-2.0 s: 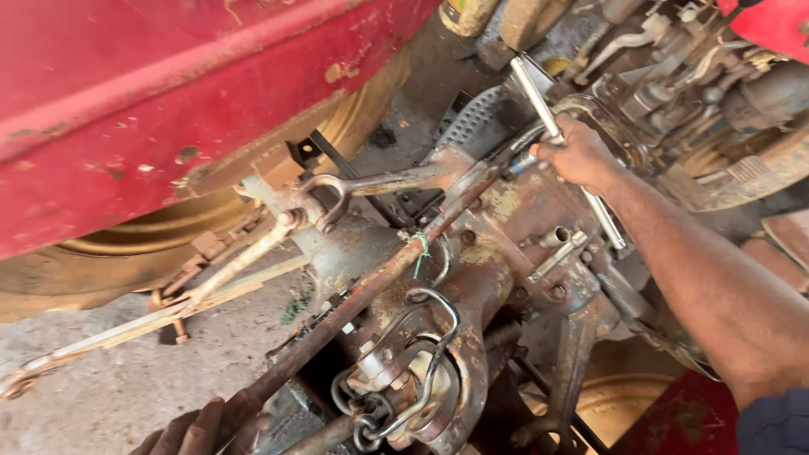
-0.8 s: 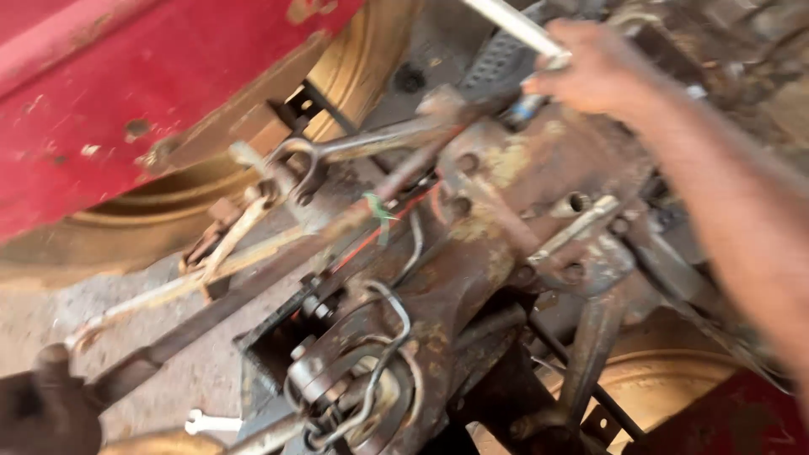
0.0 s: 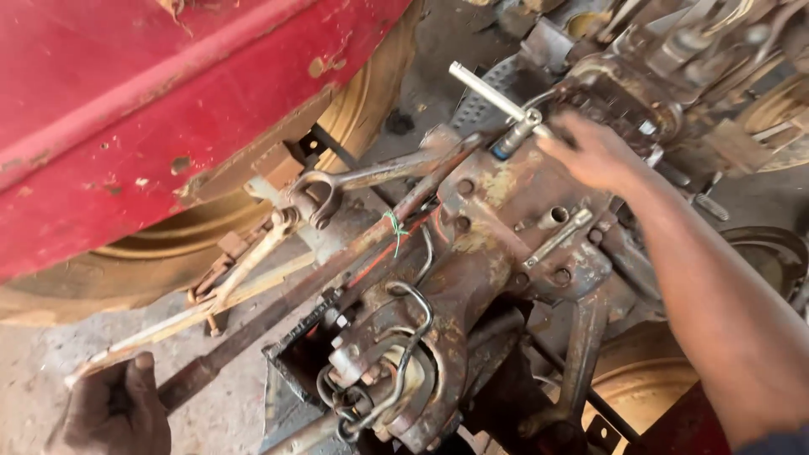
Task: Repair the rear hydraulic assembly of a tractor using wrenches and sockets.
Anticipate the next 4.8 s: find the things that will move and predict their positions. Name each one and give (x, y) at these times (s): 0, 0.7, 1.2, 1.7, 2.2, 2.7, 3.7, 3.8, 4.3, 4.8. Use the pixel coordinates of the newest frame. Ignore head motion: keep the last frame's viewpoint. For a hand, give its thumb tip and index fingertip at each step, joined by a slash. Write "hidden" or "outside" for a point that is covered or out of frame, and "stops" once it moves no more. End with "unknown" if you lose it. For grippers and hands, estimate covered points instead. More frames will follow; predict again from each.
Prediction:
chrome sliding T-handle wrench: (531, 120) (555, 104) (532, 123) (556, 105) (549, 94) (556, 110) (557, 128) (555, 126) (547, 100) (557, 126)
chrome socket with blue band: (504, 148) (537, 129) (539, 133) (540, 137) hidden hidden hidden hidden hidden hidden
left hand: (143, 359)/(130, 366) (552, 104)/(555, 56) (557, 103)/(548, 51) (591, 113)/(565, 110) (596, 117)/(571, 112) (604, 109)/(573, 113) (600, 101)/(589, 84) (591, 102)/(589, 64) (598, 107)/(583, 97) (597, 102)/(591, 71)
right hand: (542, 147)/(554, 126) (546, 187)/(563, 170) (534, 167)/(542, 160) (623, 128)/(637, 115) (626, 115)/(630, 92) (622, 116)/(630, 114) (612, 124)/(615, 110) (599, 134)/(605, 128) (614, 112)/(638, 91) (613, 127)/(621, 124)

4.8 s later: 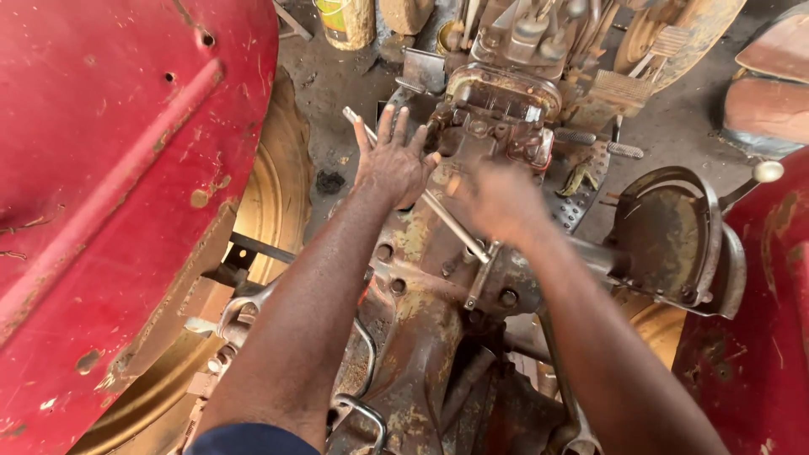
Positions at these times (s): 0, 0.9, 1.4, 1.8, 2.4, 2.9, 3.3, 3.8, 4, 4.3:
chrome sliding T-handle wrench: (416, 186) (410, 155) (400, 170) (401, 166) (395, 171) (389, 171) (404, 147) (405, 178) (405, 174) (389, 116)
left hand: (438, 155)/(423, 125) (437, 148)/(418, 104) (431, 163)/(423, 144) (426, 166)/(389, 141) (435, 163)/(420, 146) (411, 159)/(382, 135) (395, 177)/(392, 144) (396, 200)/(401, 173) (391, 189)/(398, 174) (391, 155)/(385, 137)
right hand: (451, 185)/(460, 176) (426, 254)/(410, 221) (440, 184)/(456, 171) (411, 250)/(412, 229) (437, 184)/(446, 169) (416, 229)/(409, 201) (427, 156)/(407, 127) (466, 209)/(473, 200) (471, 196)/(475, 196) (479, 165)/(480, 161)

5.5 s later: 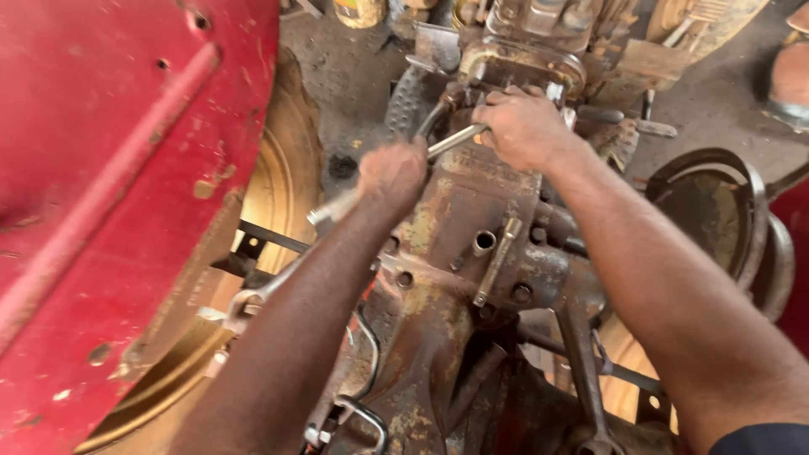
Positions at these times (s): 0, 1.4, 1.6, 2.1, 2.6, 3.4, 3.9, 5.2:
chrome sliding T-handle wrench: (415, 159) (422, 163) (416, 163) (399, 173) (387, 174) (401, 156) (410, 120) (521, 415)
chrome socket with blue band: hidden hidden hidden (410, 199) (395, 206) (391, 173) (388, 147) hidden
left hand: (411, 165)/(406, 157) (429, 162)/(429, 155) (426, 157)/(421, 147) (432, 197)/(408, 152) (417, 146)/(369, 115) (424, 160)/(397, 113) (307, 220)/(297, 198) unknown
right hand: (482, 145)/(481, 133) (463, 143)/(440, 109) (455, 158)/(437, 134) (453, 180)/(462, 163) (436, 213)/(452, 192) (397, 194)/(411, 179) (383, 126)/(388, 119) (471, 277)/(472, 255)

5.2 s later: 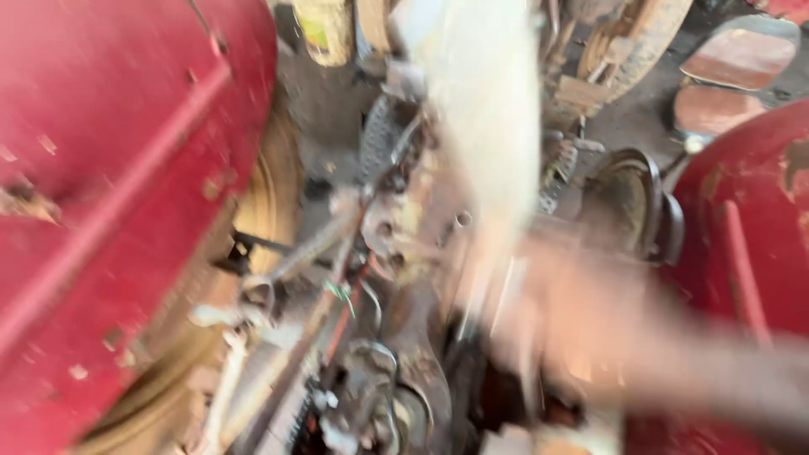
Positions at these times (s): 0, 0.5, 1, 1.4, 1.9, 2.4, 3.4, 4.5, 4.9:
chrome sliding T-handle wrench: (512, 297) (511, 261) (503, 255) (557, 266) (522, 328) (528, 352) (487, 377) (434, 114) (398, 122)
chrome socket extension bar: (474, 243) (474, 243) (491, 254) (525, 278) (466, 359) (457, 379) outside (418, 157) (386, 159)
chrome socket with blue band: hidden hidden outside (366, 415) (398, 418) (400, 429) outside (402, 184) (385, 188)
right hand: (474, 190)/(469, 190) (478, 252)/(492, 235) (485, 258)/(496, 262) (518, 283)/(517, 275) (478, 359)/(468, 346) (516, 401)/(518, 397) (465, 440)/(475, 390) (428, 140)/(433, 123) (383, 156)/(388, 147)

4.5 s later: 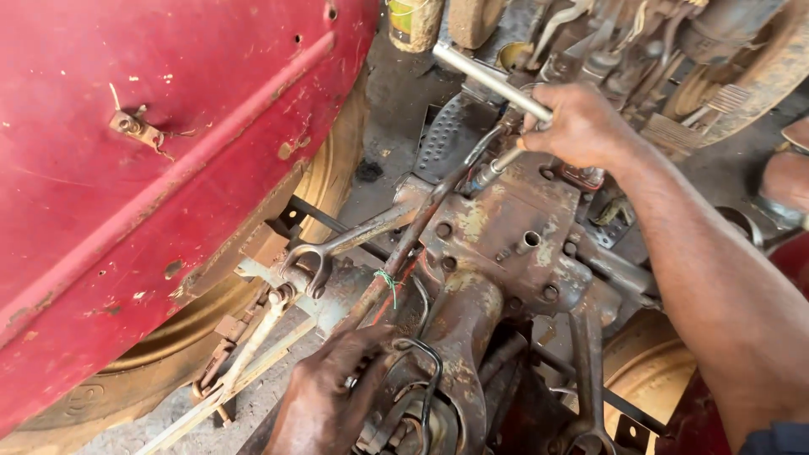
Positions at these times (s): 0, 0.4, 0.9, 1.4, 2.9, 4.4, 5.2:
chrome sliding T-handle wrench: (537, 111) (492, 112) (500, 105) (491, 93) (500, 97) (486, 95) (513, 90)
chrome socket extension bar: (513, 154) (475, 150) (482, 141) (489, 133) (496, 122) (490, 126) (503, 137)
chrome socket with blue band: (483, 178) (461, 178) (471, 169) (480, 159) (488, 154) (482, 160) (499, 164)
left hand: (388, 362)/(390, 328) (385, 335)/(379, 305) (523, 133)/(457, 98) (506, 67)/(468, 56) (540, 68)/(518, 39) (426, 79)/(408, 77) (555, 107)/(510, 97)
right hand: (524, 138)/(533, 120) (468, 145)/(473, 136) (488, 125)/(504, 100) (547, 124)/(568, 119) (566, 129)/(587, 147) (542, 115)/(551, 116) (450, 150)/(424, 149)

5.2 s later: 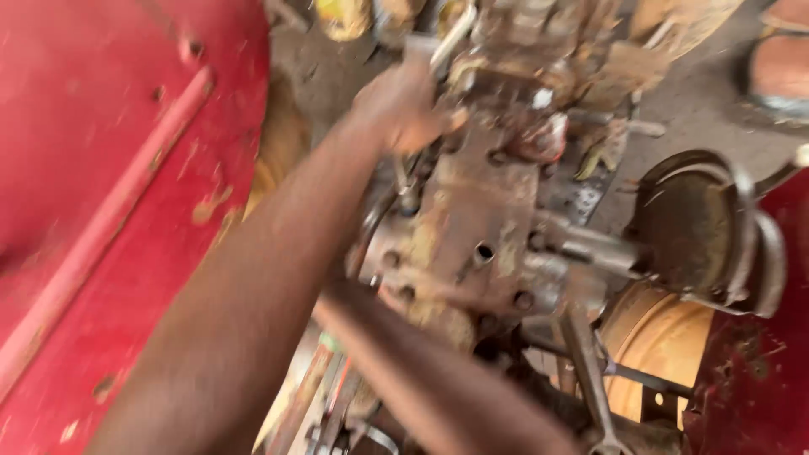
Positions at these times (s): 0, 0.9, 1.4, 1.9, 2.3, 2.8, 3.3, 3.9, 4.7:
chrome sliding T-handle wrench: (398, 114) (386, 128) (390, 119) (405, 121) (401, 103) (379, 124) (379, 124) (375, 121) (384, 130)
chrome socket extension bar: (403, 168) (400, 158) (388, 152) (404, 171) (398, 176) (390, 160) (394, 163) (379, 167) (397, 159)
chrome socket with blue band: (408, 198) (405, 195) (396, 188) (409, 204) (397, 198) (389, 197) (402, 190) (386, 195) (400, 194)
left hand: (451, 121)/(403, 117) (316, 157)/(318, 129) (355, 87)/(328, 56) (461, 121)/(448, 71) (396, 130)/(397, 71) (319, 187)/(315, 156) (313, 107)/(289, 33) (427, 121)/(396, 66) (314, 194)/(314, 171)
right hand: (346, 200)/(317, 207) (481, 95)/(483, 101) (469, 180)/(481, 188) (329, 192)/(325, 174) (439, 82)/(422, 24) (443, 86)/(432, 81) (466, 169)/(481, 172) (276, 200)/(308, 182) (430, 84)/(434, 71)

